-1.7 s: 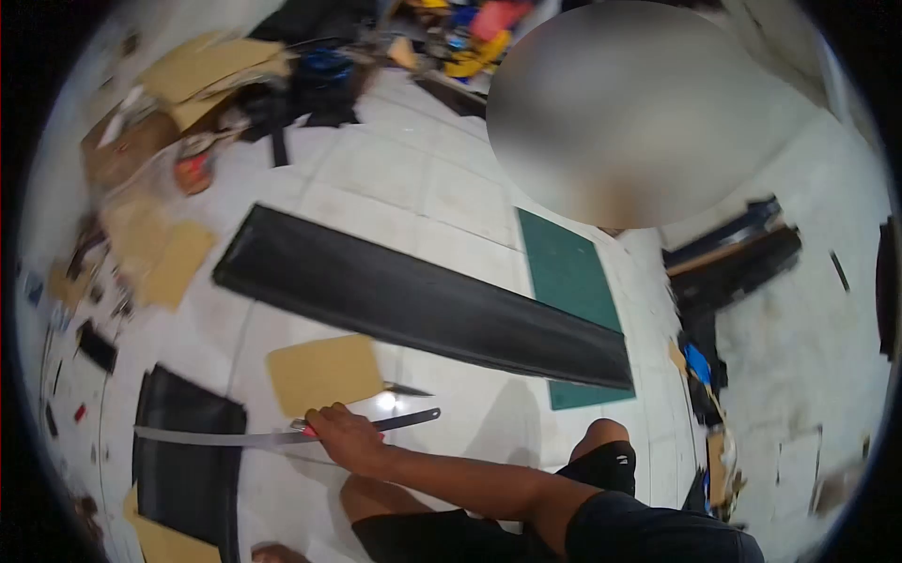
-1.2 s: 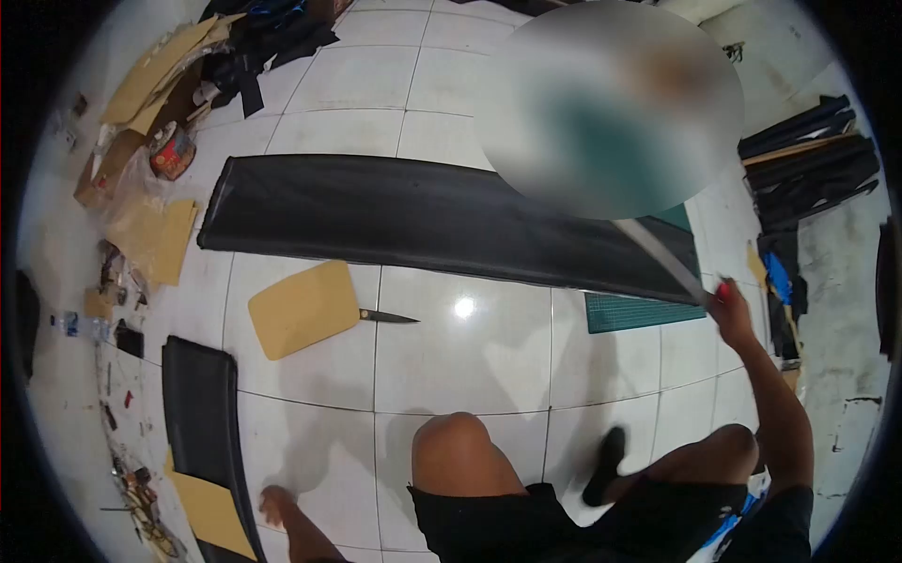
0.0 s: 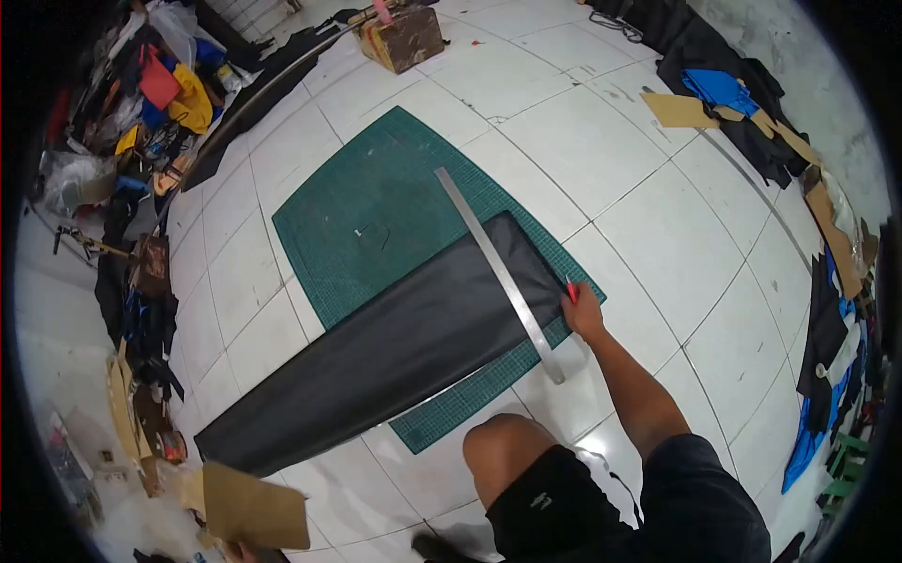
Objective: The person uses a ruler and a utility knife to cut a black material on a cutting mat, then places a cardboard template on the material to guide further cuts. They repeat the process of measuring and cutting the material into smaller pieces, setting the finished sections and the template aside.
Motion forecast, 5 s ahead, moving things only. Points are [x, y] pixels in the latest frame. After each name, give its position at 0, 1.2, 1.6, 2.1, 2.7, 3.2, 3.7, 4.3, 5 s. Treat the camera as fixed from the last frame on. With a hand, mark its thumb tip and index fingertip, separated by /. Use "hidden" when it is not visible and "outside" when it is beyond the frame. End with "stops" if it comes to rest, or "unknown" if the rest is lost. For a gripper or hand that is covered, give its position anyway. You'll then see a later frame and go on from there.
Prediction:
long steel ruler: [505, 277] [505, 277] [505, 277] [505, 277] [474, 232] [491, 223] stops
red utility knife: [572, 291] [633, 240] [577, 252] [579, 255] [528, 286] [548, 288] [545, 287] [577, 254] [527, 229]
rounded cardboard template: [255, 510] [613, 226] stops
long folded black material: [388, 352] [409, 332] [421, 334] [403, 326] [393, 313] stops
green cutting mat: [409, 253] [409, 253] [414, 242] [410, 240] [419, 236] stops
left hand: [230, 534]/[227, 527] [441, 266]/[433, 255] [438, 267]/[431, 262] [423, 247]/[415, 242] [417, 251]/[406, 226] [485, 239]/[462, 209] [485, 233]/[460, 199] [491, 234]/[462, 199] [512, 217]/[533, 220]
right hand: [563, 295]/[572, 291] [610, 248]/[623, 241] [564, 262]/[579, 259] [563, 265]/[579, 261] [532, 295]/[537, 276] [546, 294]/[552, 280] [540, 295]/[545, 279] [565, 260]/[572, 252] [532, 228]/[535, 224]

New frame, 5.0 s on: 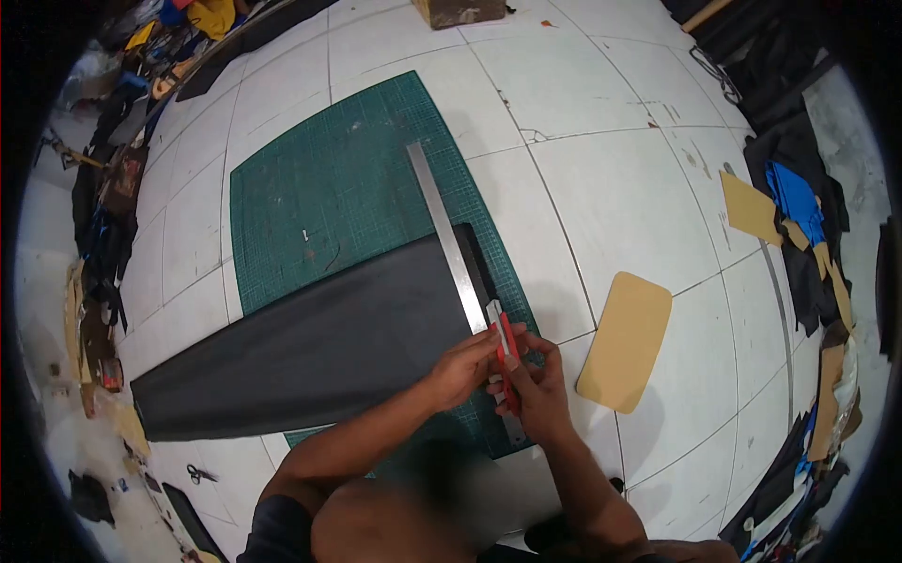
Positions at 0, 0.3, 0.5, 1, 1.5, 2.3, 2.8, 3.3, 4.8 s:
red utility knife: [505, 349] [499, 335] [493, 347] [503, 344] [548, 355] [512, 405] [510, 403] [525, 362] [513, 387]
left hand: [491, 326]/[520, 330] [475, 312]/[517, 315] [471, 319]/[514, 326] [491, 339]/[530, 352] [467, 311]/[449, 249] [466, 320]/[444, 243] unknown
right hand: [509, 361]/[521, 340] [506, 378]/[512, 365] [504, 383]/[506, 364] [505, 378]/[519, 354] [545, 373]/[555, 363] [502, 421]/[519, 408] [499, 421]/[519, 406] [513, 386]/[528, 371] [520, 416]/[526, 405]

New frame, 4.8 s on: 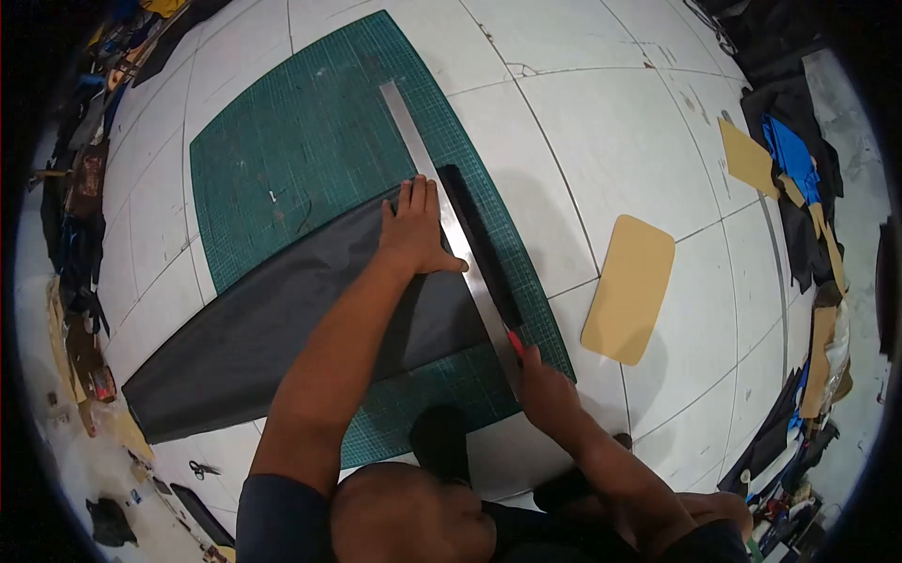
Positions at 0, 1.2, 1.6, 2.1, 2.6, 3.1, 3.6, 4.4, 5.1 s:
long steel ruler: [455, 238] [455, 238] [455, 238] [455, 238] [455, 238] [455, 238] [455, 238] [455, 238] [425, 262]
red utility knife: [516, 343] [457, 200] [457, 200] [449, 195] [523, 357] [539, 274] [614, 188] [586, 212] [468, 366]
narrow black offcut strip: hidden hidden hidden hidden [483, 245] [485, 248] [552, 198] [550, 158] [550, 158]
left hand: [459, 270]/[427, 182] [449, 265]/[426, 182] [449, 267]/[426, 183] [448, 266]/[425, 182] [459, 269]/[427, 182] [459, 270]/[427, 182] [460, 271]/[427, 182] [425, 275]/[412, 203] [426, 269]/[434, 233]
right hand: [525, 375]/[530, 363] [461, 233]/[472, 223] [461, 233]/[472, 223] [453, 231]/[465, 216] [530, 386]/[538, 371] [515, 302]/[540, 289] [574, 211]/[591, 203] [572, 236]/[591, 225] [467, 394]/[483, 372]

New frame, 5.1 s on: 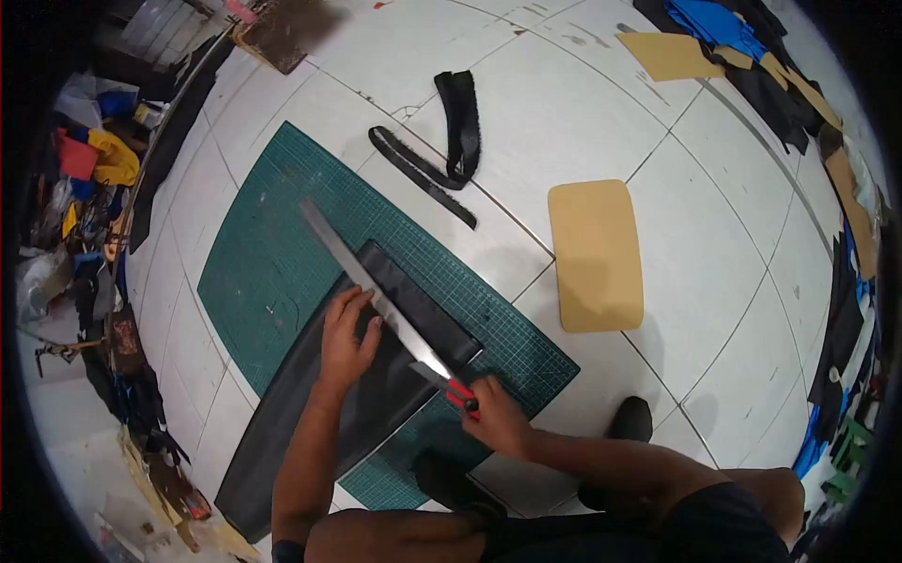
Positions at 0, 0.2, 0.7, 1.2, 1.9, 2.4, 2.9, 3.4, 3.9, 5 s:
long steel ruler: [392, 317] [384, 326] [384, 326] [384, 326] [384, 326] [384, 326] [384, 326] [384, 326] [384, 326] [357, 346]
red utility knife: [457, 391] [480, 385] [519, 324] [516, 322] [587, 207] [708, 126] [481, 336] [539, 375] [581, 169] [447, 440]
left hand: [378, 325]/[371, 295] [417, 336]/[428, 304] [442, 345]/[450, 325] [442, 347]/[442, 332] [374, 339]/[365, 323] [361, 332]/[339, 305] [423, 346]/[402, 302] [425, 347]/[404, 302] [411, 345]/[393, 302] [343, 337]/[322, 316]
right hand: [465, 416]/[472, 393] [475, 399]/[488, 381] [512, 339]/[524, 321] [509, 337]/[523, 319] [556, 226]/[573, 220] [671, 148]/[679, 155] [489, 368]/[492, 349] [545, 393]/[546, 373] [552, 200]/[561, 192] [442, 454]/[447, 439]

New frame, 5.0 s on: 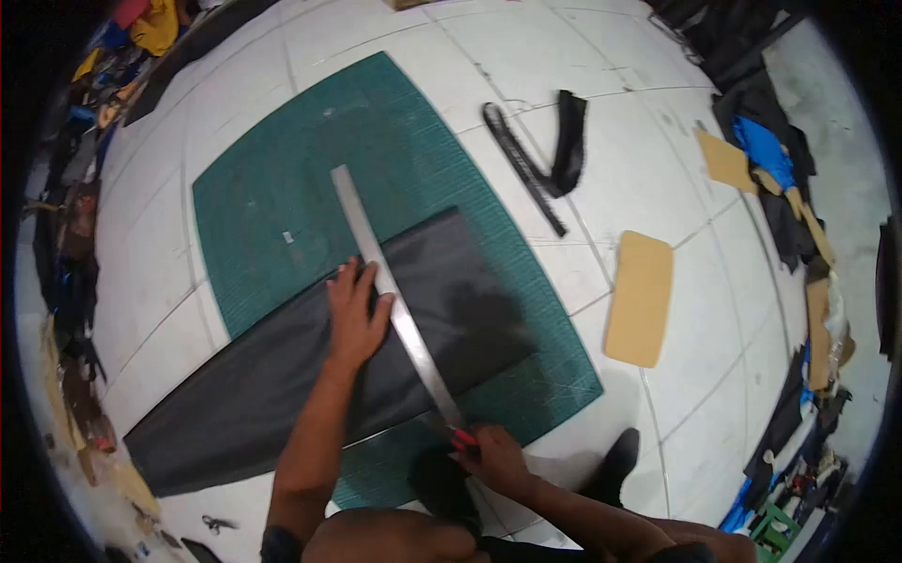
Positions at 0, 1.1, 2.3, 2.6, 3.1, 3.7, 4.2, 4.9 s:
red utility knife: [464, 439] [534, 419] stops
rounded cardboard template: [640, 298] [684, 311] [473, 285] [457, 297] [452, 300] stops
left hand: [389, 299]/[370, 266] [399, 323]/[376, 266] [400, 347]/[370, 269] [405, 345]/[375, 268] unknown
right hand: [463, 453]/[473, 437] [714, 322]/[713, 321] [510, 252]/[510, 240] [490, 275]/[495, 263] [485, 280]/[493, 263] [486, 276]/[491, 265] [487, 276]/[493, 265] [487, 285]/[501, 266]

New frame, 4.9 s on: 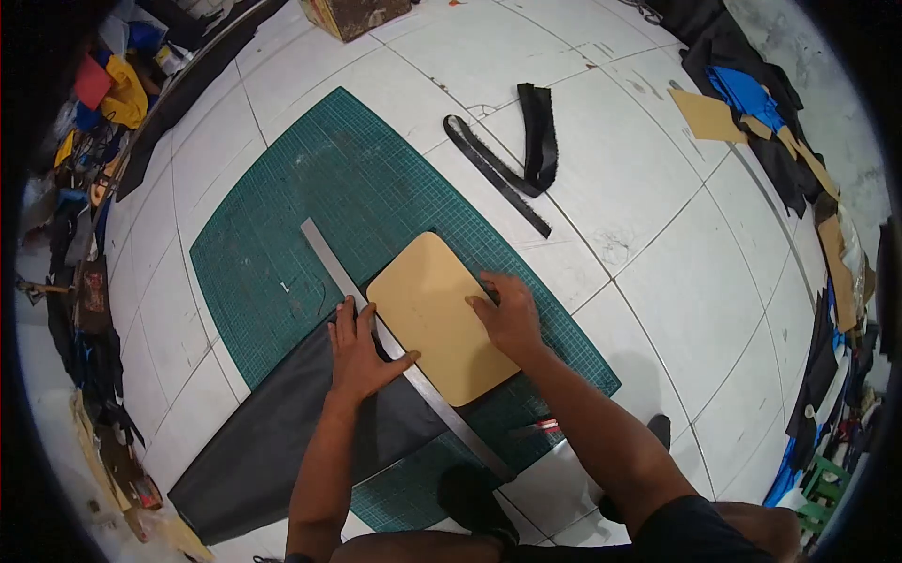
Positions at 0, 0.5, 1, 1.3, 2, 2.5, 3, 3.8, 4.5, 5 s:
right hand: [477, 301]/[487, 280] [517, 361]/[537, 343] [520, 358]/[532, 342] [520, 359]/[533, 342] [520, 362]/[533, 344] [520, 361]/[534, 343] [519, 360]/[542, 338] [437, 353]/[416, 310] [447, 367]/[410, 312] [445, 365]/[410, 311]

